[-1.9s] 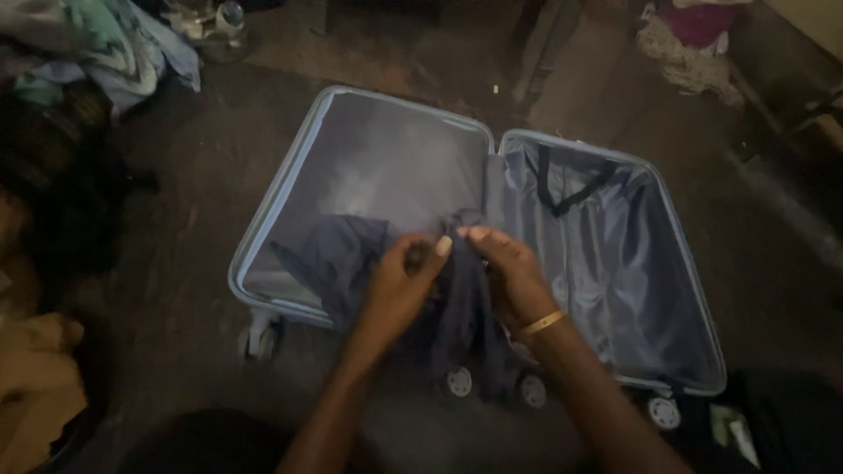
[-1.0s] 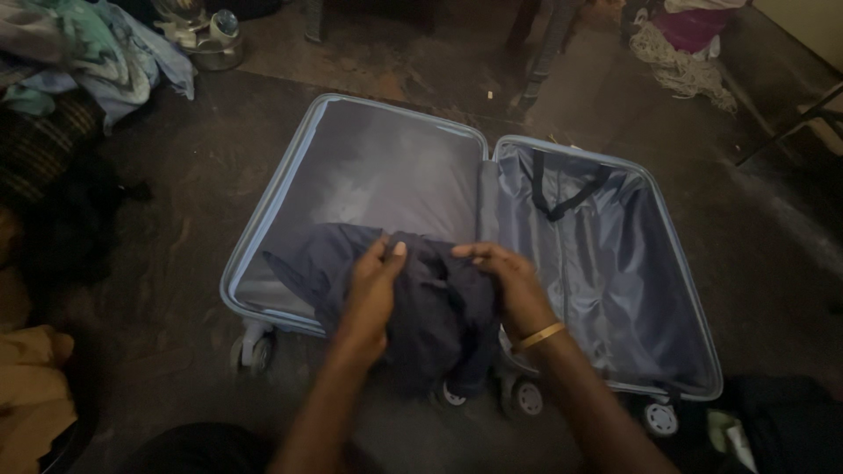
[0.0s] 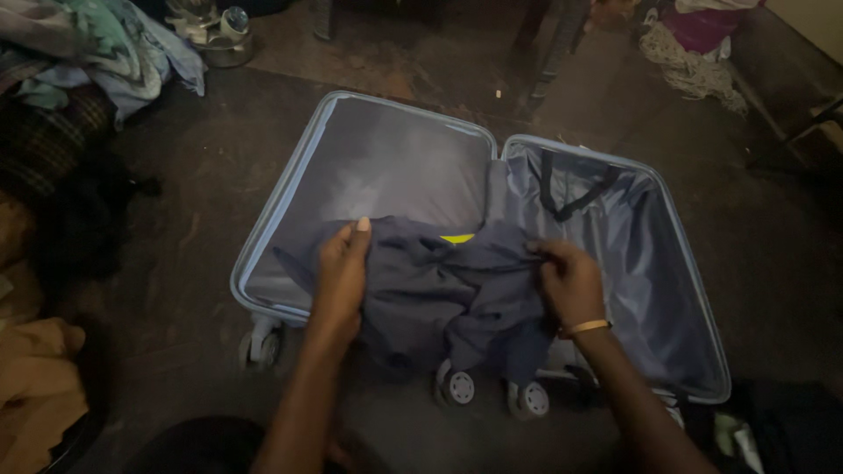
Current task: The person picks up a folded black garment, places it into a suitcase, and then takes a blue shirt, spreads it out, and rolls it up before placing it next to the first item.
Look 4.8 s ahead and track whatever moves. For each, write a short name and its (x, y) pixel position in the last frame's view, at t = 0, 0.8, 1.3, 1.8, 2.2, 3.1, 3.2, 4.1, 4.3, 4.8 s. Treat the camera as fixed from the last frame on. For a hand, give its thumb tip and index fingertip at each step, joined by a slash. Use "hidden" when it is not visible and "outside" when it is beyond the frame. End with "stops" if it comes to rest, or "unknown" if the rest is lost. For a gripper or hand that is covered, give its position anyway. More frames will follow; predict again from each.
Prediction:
left hand: (363, 219)/(383, 234) (372, 231)/(366, 230) (353, 231)/(322, 249) (411, 256)/(396, 244) (411, 220)/(406, 219) (434, 257)/(439, 257) (435, 257)/(442, 256) (435, 251)/(433, 255) (433, 251)/(425, 255) (431, 252)/(425, 245)
right hand: (547, 263)/(532, 246) (562, 269)/(588, 225) (518, 272)/(534, 262) (462, 243)/(481, 218) (457, 264)/(453, 236) (462, 258)/(468, 272) (470, 257)/(471, 270) (493, 273)/(476, 267) (503, 272)/(478, 254) (543, 283)/(512, 242)

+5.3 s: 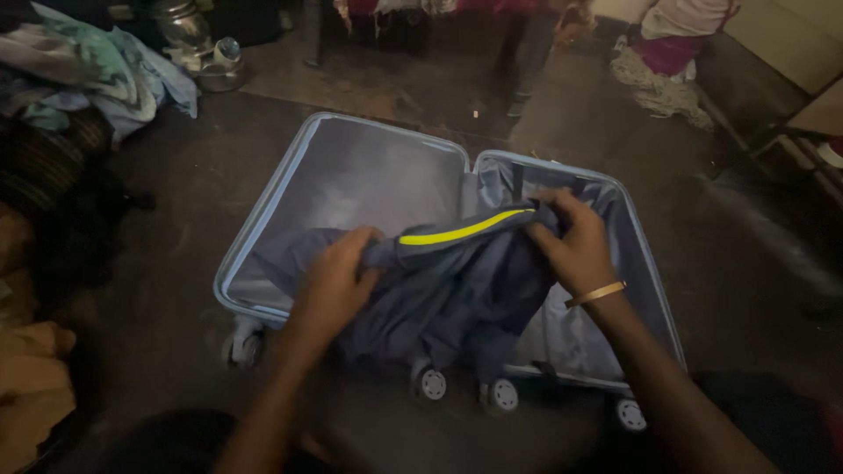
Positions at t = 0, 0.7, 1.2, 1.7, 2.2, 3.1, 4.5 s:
navy blue shirt: (435, 292) (436, 278) (449, 197) (477, 145) (482, 83) (472, 140) (431, 194)
left hand: (379, 267)/(380, 239) (392, 233)/(365, 222) (376, 110)/(370, 103) (333, 7)/outside outside outside (299, 111)/(294, 122)
right hand: (530, 225)/(528, 198) (543, 191)/(539, 194) (617, 72)/(623, 72) outside outside (647, 23)/outside (556, 136)/(571, 118)

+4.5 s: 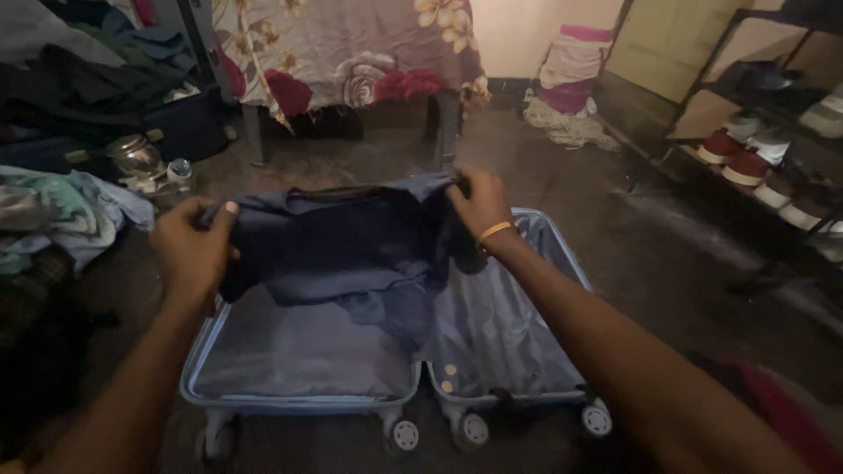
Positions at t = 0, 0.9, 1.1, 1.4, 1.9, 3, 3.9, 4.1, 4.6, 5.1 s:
navy blue shirt: (356, 250) (355, 262) (352, 266) (351, 267) (362, 266) (361, 302) (358, 313) (353, 314) (351, 317) (341, 322)
left hand: (233, 207)/(231, 216) (284, 213)/(270, 206) (301, 245)/(283, 232) (358, 287)/(344, 290) (357, 299)/(348, 304) (308, 371)/(305, 380) (297, 375)/(282, 377) (224, 381)/(221, 385) (258, 371)/(234, 383) (194, 386)/(180, 399)
right hand: (449, 186)/(458, 170) (413, 219)/(417, 188) (405, 245)/(409, 215) (403, 278)/(397, 266) (388, 326)/(390, 298) (416, 371)/(410, 381) (440, 363)/(443, 339) (434, 365)/(445, 340) (448, 357)/(452, 336) (443, 346)/(443, 351)

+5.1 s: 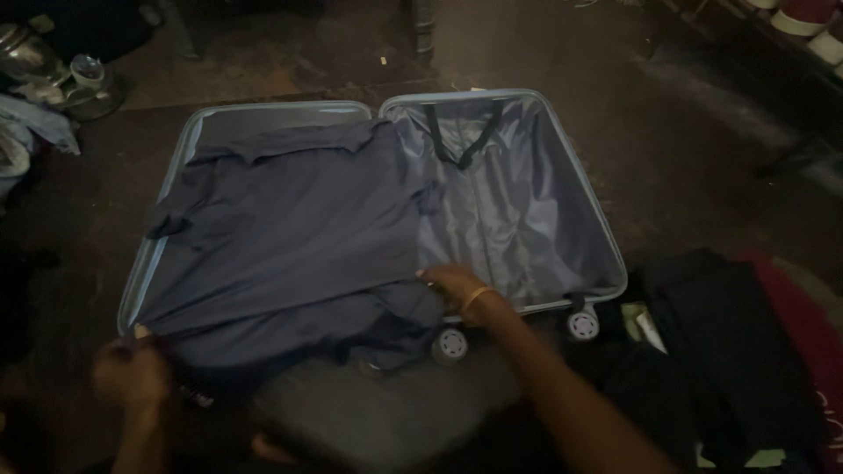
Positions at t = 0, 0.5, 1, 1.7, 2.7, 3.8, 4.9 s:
navy blue shirt: (300, 250) (300, 257) (302, 266) (315, 260) (317, 248) (314, 244) (310, 254)
left hand: (141, 329)/(130, 343) (143, 323)/(137, 338) (161, 316)/(139, 331) (195, 253)/(178, 267) (189, 206)/(155, 185) (201, 188)/(183, 165) (246, 211)/(225, 183)
right hand: (419, 272)/(422, 275) (434, 265)/(428, 249) (426, 303)/(418, 277) (438, 277)/(447, 287) (427, 178)/(427, 173) (402, 157)/(411, 149) (345, 145)/(356, 142)

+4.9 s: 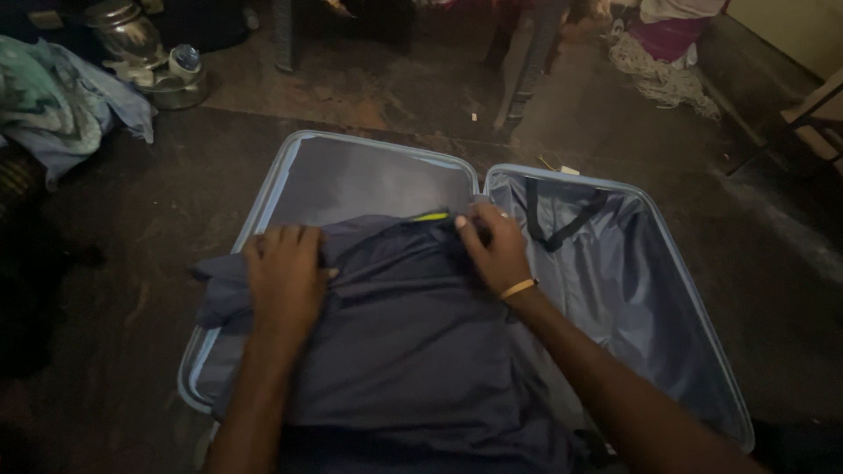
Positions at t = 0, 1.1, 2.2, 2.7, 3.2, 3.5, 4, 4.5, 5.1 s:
navy blue shirt: (395, 336) (404, 357) (406, 359) (411, 386) (407, 389) stops
left hand: (334, 270)/(321, 236) (364, 244)/(338, 241) (364, 274)/(367, 248) (426, 291)/(422, 247) (426, 290)/(408, 226) (420, 284)/(396, 215) (419, 288)/(427, 228) (424, 277)/(417, 263) (395, 251)/(392, 233)
right hand: (460, 221)/(468, 218) (445, 282)/(451, 277) (472, 272)/(458, 225) (433, 287)/(430, 225) (437, 274)/(441, 244) (422, 287)/(437, 242) (454, 284)/(442, 250) (445, 309)/(452, 273) (440, 328)/(466, 329)

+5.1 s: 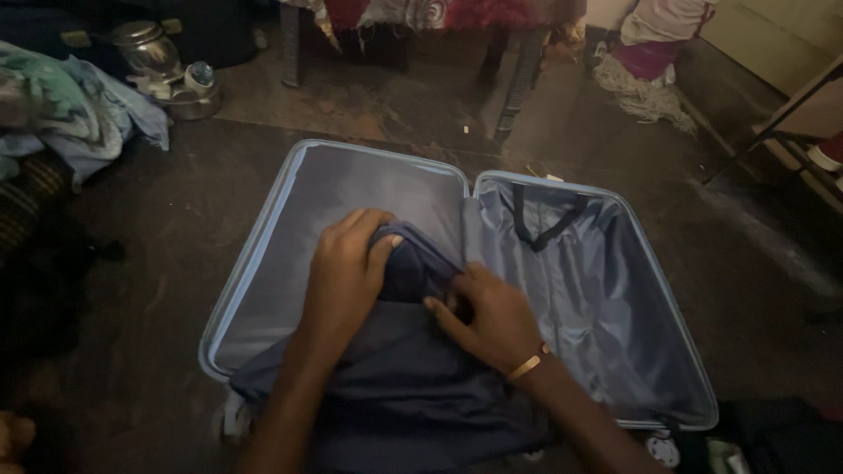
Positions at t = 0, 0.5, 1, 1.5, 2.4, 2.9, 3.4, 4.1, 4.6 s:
navy blue shirt: (402, 362) (413, 348) (431, 335) (486, 278) (614, 263) (546, 280) (435, 306) (398, 315) (394, 314)
left hand: (394, 235)/(391, 221) (387, 224)/(383, 210) (398, 206)/(392, 194) (418, 91)/(413, 75) (603, 193)/(579, 178) (479, 241)/(468, 231) (282, 275)/(275, 276) (247, 313)/(229, 306) (245, 310)/(254, 290)
right hand: (435, 308)/(459, 309) (486, 307)/(471, 291) (502, 252)/(519, 253) (602, 179)/(597, 145) (763, 123)/(759, 124) (588, 160)/(580, 150) (497, 229)/(479, 206) (425, 233)/(417, 222) (407, 270)/(407, 263)

